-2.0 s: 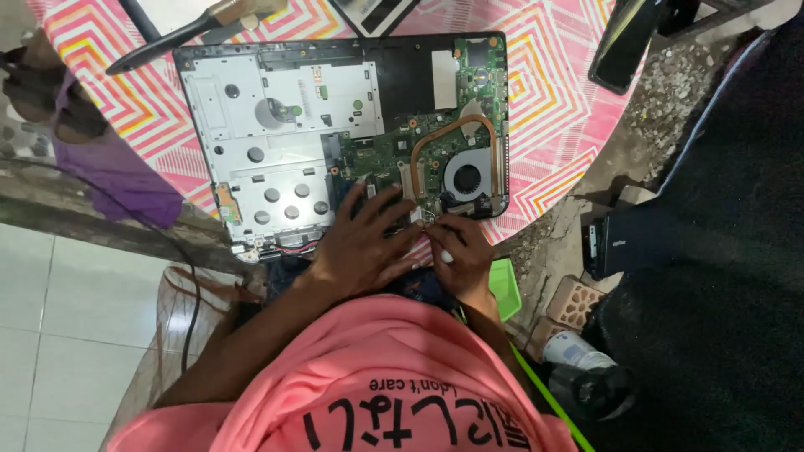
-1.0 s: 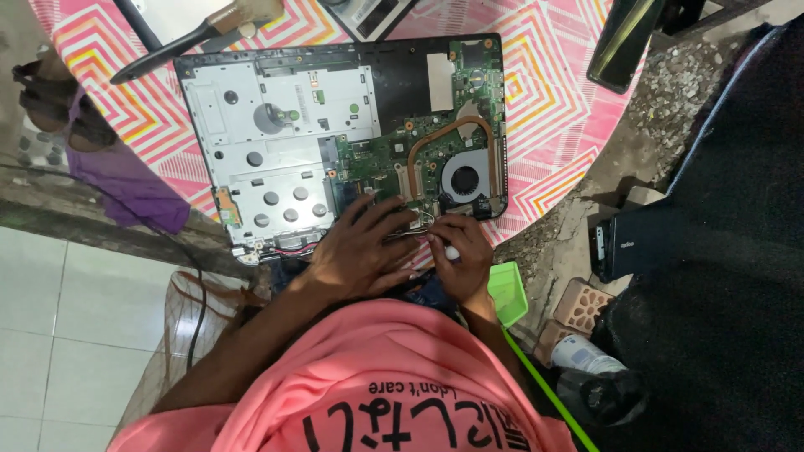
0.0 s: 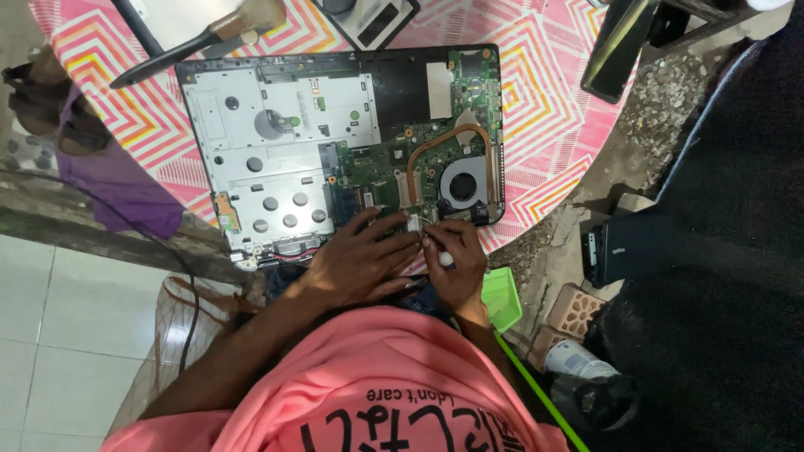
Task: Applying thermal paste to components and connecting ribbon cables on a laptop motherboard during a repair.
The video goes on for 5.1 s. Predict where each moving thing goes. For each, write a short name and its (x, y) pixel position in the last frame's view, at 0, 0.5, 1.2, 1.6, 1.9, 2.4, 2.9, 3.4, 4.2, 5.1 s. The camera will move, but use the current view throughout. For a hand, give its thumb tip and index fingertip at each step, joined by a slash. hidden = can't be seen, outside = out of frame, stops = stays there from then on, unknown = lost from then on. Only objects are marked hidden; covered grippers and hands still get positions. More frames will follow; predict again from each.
long screwdriver with blue and white handle: (446, 259) (446, 258) (443, 247) (444, 247) (443, 246) (446, 246) (447, 238) (438, 223) (439, 221) (444, 225)
left hand: (411, 282)/(415, 250) (410, 281)/(412, 250) (410, 280)/(412, 253) (411, 274)/(414, 250) (412, 271)/(413, 248) (411, 270)/(411, 248) (412, 268)/(406, 249) (411, 263)/(395, 250) (404, 252)/(392, 240) (406, 256)/(392, 248)

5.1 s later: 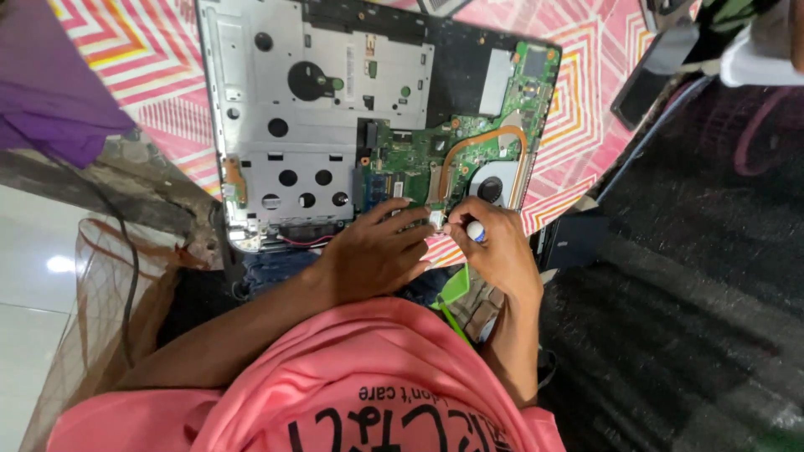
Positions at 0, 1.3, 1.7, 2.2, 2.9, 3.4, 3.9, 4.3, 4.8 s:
long screwdriver with blue and white handle: (476, 231) (474, 239) (475, 239) (475, 236) (467, 239) (472, 232) (460, 216) (468, 213) (472, 221)

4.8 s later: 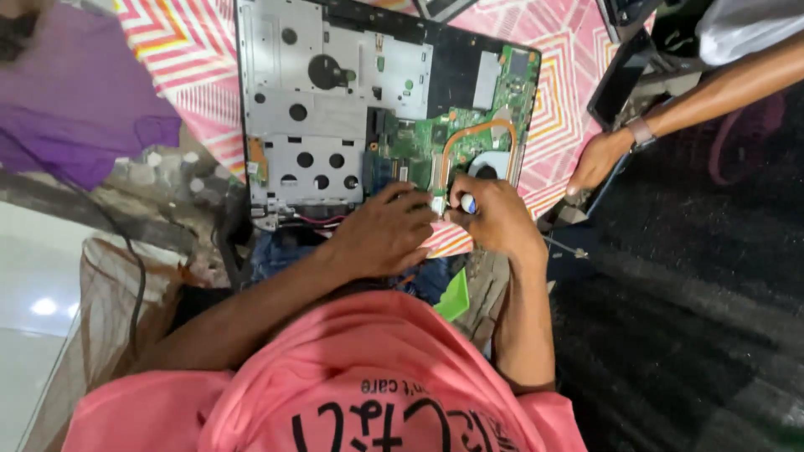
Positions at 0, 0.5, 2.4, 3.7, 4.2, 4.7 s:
long screwdriver with blue and white handle: (470, 203) (470, 205) (665, 444) (674, 383) (658, 286) (608, 229)
right hand: (450, 218)/(454, 205) (445, 213)/(456, 207) (613, 425)/(628, 404) (616, 353)/(625, 344) (662, 316)/(652, 299) (630, 214)/(623, 214)

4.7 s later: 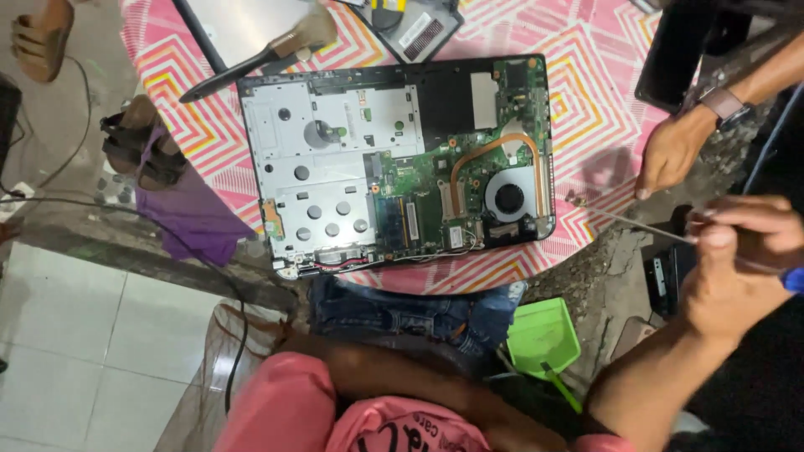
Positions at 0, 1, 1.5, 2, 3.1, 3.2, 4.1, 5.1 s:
long screwdriver with blue and white handle: (691, 241) (575, 290) (551, 274) (556, 274) (557, 280) (559, 279) (564, 274) (515, 301)
opened laptop with exposed motherboard: (400, 166) (413, 151) (406, 153) (421, 150) (423, 155) (427, 159) (421, 151) (428, 159)
right hand: (717, 217)/(711, 218) (596, 223)/(581, 226) (567, 211)/(569, 224) (567, 211)/(569, 222) (556, 215)/(564, 230) (556, 214)/(565, 226) (562, 214)/(568, 218) (480, 259)/(474, 259)

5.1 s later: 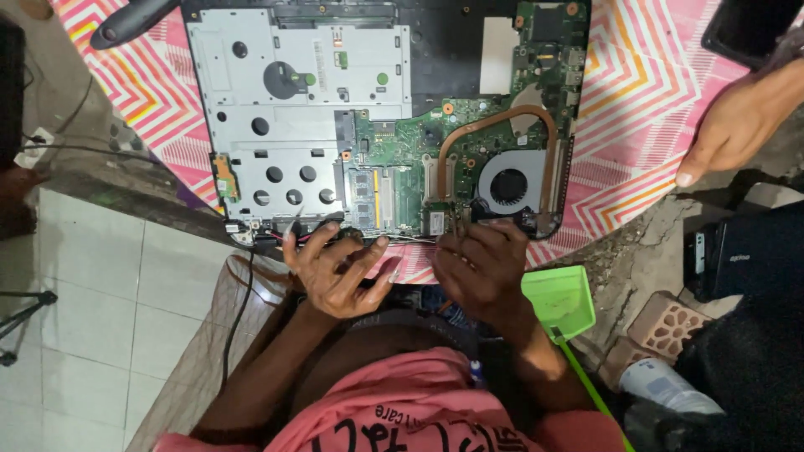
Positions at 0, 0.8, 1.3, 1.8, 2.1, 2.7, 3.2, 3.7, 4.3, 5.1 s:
long screwdriver with blue and white handle: (470, 308) (460, 297) (458, 302) (457, 300) (456, 305) (458, 309) (464, 297) (460, 304) (457, 301) (444, 316)
left hand: (391, 271)/(384, 243) (393, 276)/(390, 252) (400, 274)/(390, 245) (403, 284)/(392, 247) (405, 287)/(395, 246) (397, 282)/(400, 252) (408, 278)/(409, 245) (404, 274)/(405, 243) (399, 268)/(394, 250) (369, 282)/(364, 253)
right hand: (436, 256)/(431, 253) (424, 249)/(426, 244) (416, 264)/(419, 265) (416, 261)/(420, 261) (414, 266)/(419, 262) (417, 266)/(417, 266) (424, 262)/(427, 262) (431, 260)/(439, 262) (425, 254)/(433, 256) (403, 276)/(406, 265)

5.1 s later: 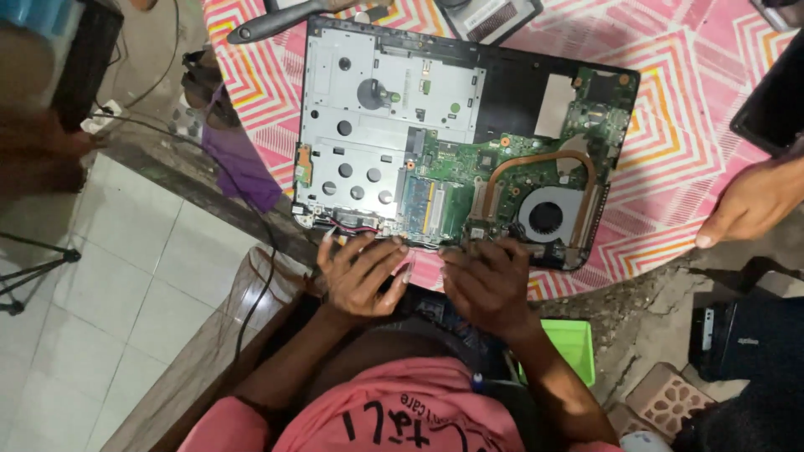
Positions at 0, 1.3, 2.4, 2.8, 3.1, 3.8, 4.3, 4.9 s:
long screwdriver with blue and white handle: (471, 316) (452, 320) (456, 318) (456, 315) (456, 314) (454, 311) (470, 319) (472, 318)
right hand: (440, 274)/(443, 265) (414, 267)/(416, 260) (420, 283)/(423, 273) (424, 272)/(424, 267) (424, 266)/(423, 263) (422, 261)/(426, 258) (439, 267)/(444, 270) (442, 272)/(445, 274)

